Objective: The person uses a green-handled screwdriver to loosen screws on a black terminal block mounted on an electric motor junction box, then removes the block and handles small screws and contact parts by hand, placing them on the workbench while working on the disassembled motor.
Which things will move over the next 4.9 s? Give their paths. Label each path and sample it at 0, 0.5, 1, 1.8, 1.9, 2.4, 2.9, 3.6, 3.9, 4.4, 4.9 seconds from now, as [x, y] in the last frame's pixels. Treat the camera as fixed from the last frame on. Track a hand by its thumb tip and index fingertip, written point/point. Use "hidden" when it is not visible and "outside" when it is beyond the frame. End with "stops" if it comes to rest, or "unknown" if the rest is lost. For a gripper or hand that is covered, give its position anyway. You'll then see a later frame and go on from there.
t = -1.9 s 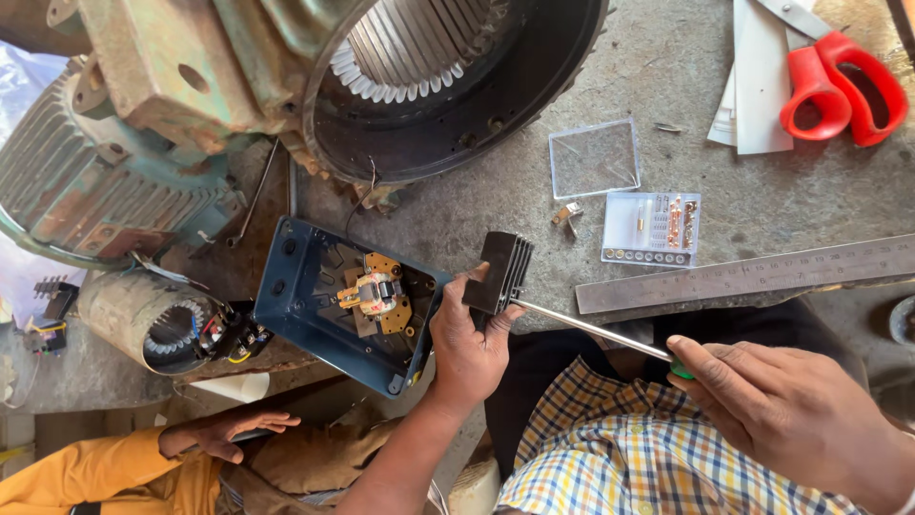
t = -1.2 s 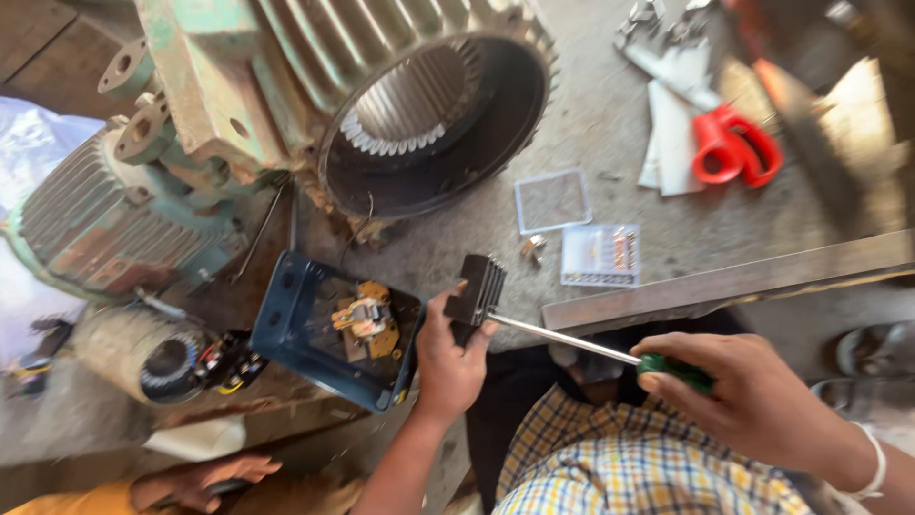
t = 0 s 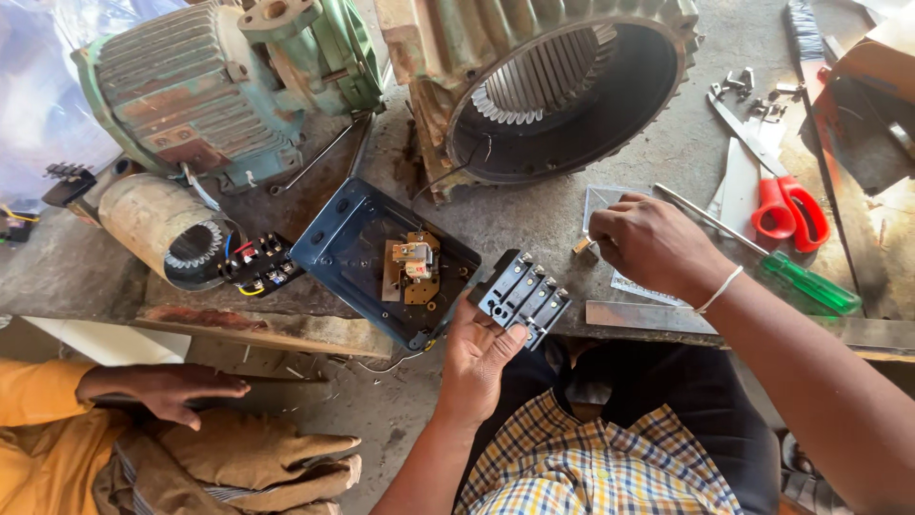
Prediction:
black terminal block: [523, 298] [553, 308] [553, 316] [551, 322] [551, 323] [557, 310] [575, 300] [568, 290] [567, 290] [566, 289] [528, 284]
small copper contact piece: [589, 255] [614, 225] [587, 324] hidden hidden hidden hidden hidden hidden hidden hidden
left hand: [521, 330]/[501, 281] [515, 339]/[548, 318] [546, 349]/[553, 346] [546, 356]/[552, 368] [545, 356]/[551, 367] [531, 341]/[552, 325] [581, 358]/[569, 312] [564, 335]/[564, 311] [562, 338]/[558, 315] [564, 333]/[559, 312] [526, 317]/[517, 284]
right hand: [596, 244]/[605, 239] [624, 246]/[603, 222] [604, 334]/[588, 313] [587, 355]/[558, 329] [592, 360]/[557, 329] [630, 290]/[611, 272] [597, 329]/[612, 293] [579, 315]/[590, 306] [576, 324]/[583, 310] [575, 321]/[583, 308] outside

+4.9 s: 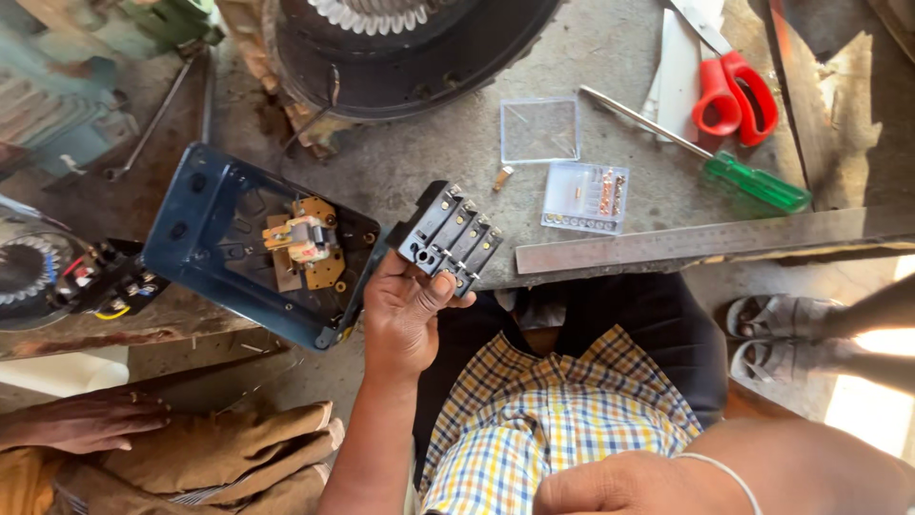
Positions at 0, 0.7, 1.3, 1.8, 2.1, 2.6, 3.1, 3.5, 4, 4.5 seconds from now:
black terminal block: [448, 237] [455, 231] [461, 232] [462, 228] [458, 224] [439, 220] [437, 221] [435, 224] [430, 233] [428, 230]
small metal screw: hidden hidden hidden [590, 205] [473, 251] hidden hidden hidden hidden hidden
left hand: [449, 278]/[436, 238] [458, 268]/[450, 241] [463, 269]/[457, 241] [463, 265]/[456, 243] [463, 260]/[454, 237] [463, 263]/[455, 241] [460, 259]/[457, 234] [456, 259]/[455, 234] stops
right hand: outside [592, 221]/[561, 202] [579, 231]/[541, 223] [575, 219]/[558, 200] [496, 256]/[487, 245] [464, 266]/[447, 247] [452, 257]/[443, 233] [446, 263]/[434, 237] [435, 246]/[436, 224] [434, 252]/[423, 229]

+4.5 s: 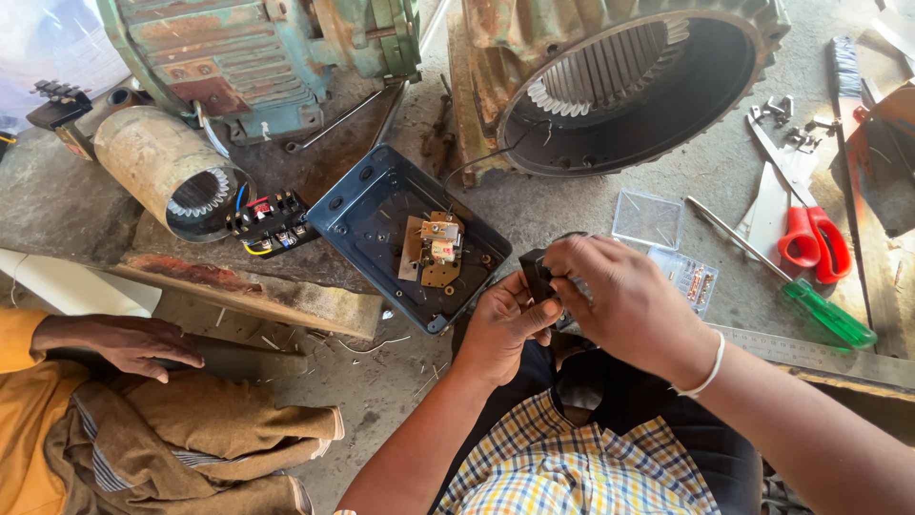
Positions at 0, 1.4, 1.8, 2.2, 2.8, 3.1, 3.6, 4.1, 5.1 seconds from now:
green-handled screwdriver: [781, 275] [709, 350] [703, 347] [704, 349] [707, 362] [700, 367] [695, 372] [679, 375] [670, 374]
right hand: [555, 288]/[557, 265] [760, 370]/[770, 347] [737, 369]/[757, 347] [737, 375]/[754, 347] [745, 387]/[758, 360] [738, 394]/[747, 363] [724, 398]/[739, 365] [711, 407]/[724, 370] [704, 408]/[713, 366]

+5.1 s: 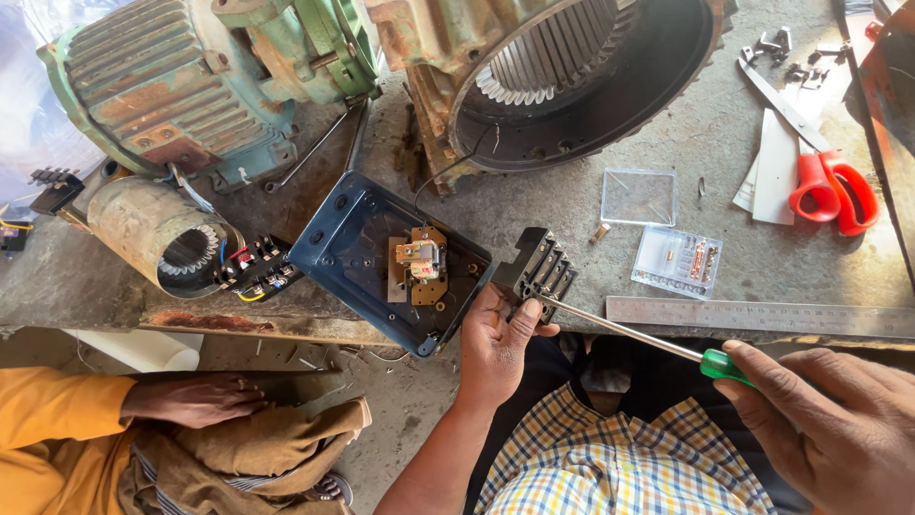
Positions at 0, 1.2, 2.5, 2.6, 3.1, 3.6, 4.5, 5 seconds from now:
green-handled screwdriver: [692, 355] [692, 357] [687, 354] [689, 355] [686, 365] [689, 367] [681, 344] [666, 351]
right hand: [728, 391]/[732, 346] [722, 401]/[734, 357] [713, 402]/[738, 350] [721, 389]/[742, 346] [711, 400]/[719, 350] [700, 396]/[739, 361] [706, 363]/[712, 325] [732, 408]/[688, 337]

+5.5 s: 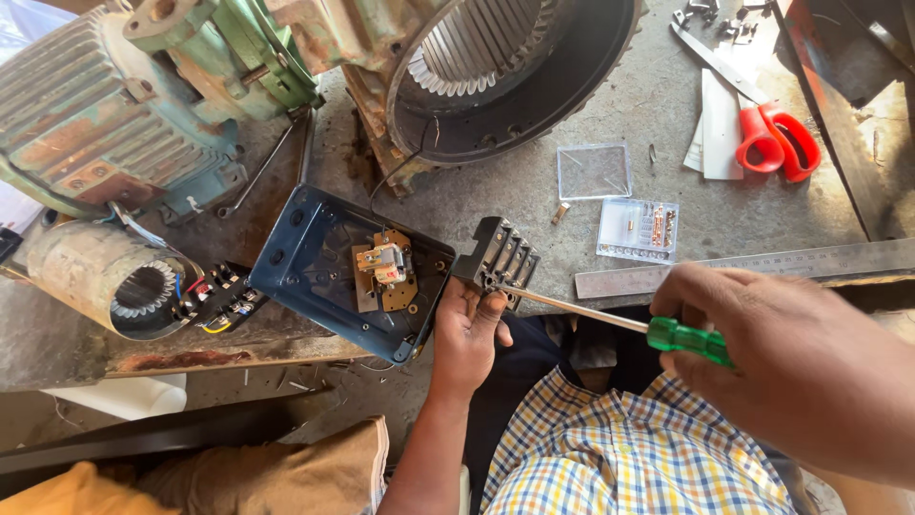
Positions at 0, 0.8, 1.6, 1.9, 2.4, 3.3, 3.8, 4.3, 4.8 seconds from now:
green-handled screwdriver: [633, 325] [635, 342] [643, 358] [641, 350] [629, 341] [625, 349] [643, 350] [630, 362] [872, 219]
left hand: [502, 295]/[500, 271] [513, 285]/[506, 270] [525, 287]/[505, 265] stops
right hand: [662, 361]/[673, 322] [737, 379]/[654, 335] [690, 411]/[666, 336] [682, 403]/[662, 331] [743, 402]/[648, 348] [722, 406]/[643, 347] [755, 425]/[664, 350] [664, 412]/[642, 348] [879, 252]/[887, 211]

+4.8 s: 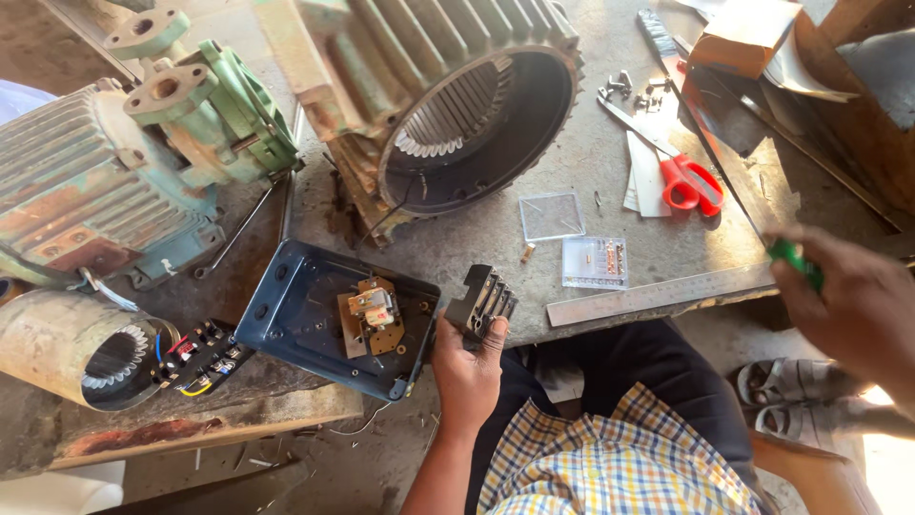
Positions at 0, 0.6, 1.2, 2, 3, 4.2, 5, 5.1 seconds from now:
black terminal block: [482, 303] [477, 311] [509, 305] [516, 307] [505, 299] [507, 304] [513, 313] [513, 312]
green-handled screwdriver: [768, 243] [725, 187] stops
small copper contact piece: [528, 252] [528, 252] [559, 246] hidden hidden hidden hidden hidden
left hand: [502, 320]/[482, 311] [499, 327]/[476, 316] [503, 343]/[513, 313] [512, 350]/[519, 334] [531, 346]/[528, 324] [530, 348]/[525, 348] [537, 346]/[505, 312] [535, 348]/[501, 311]
right hand: [778, 269]/[777, 237] [650, 223]/[635, 209] [573, 255]/[566, 245] [570, 304]/[557, 284] [543, 338]/[523, 311] [544, 328]/[518, 294] [611, 265]/[606, 258] [601, 282]/[584, 271]

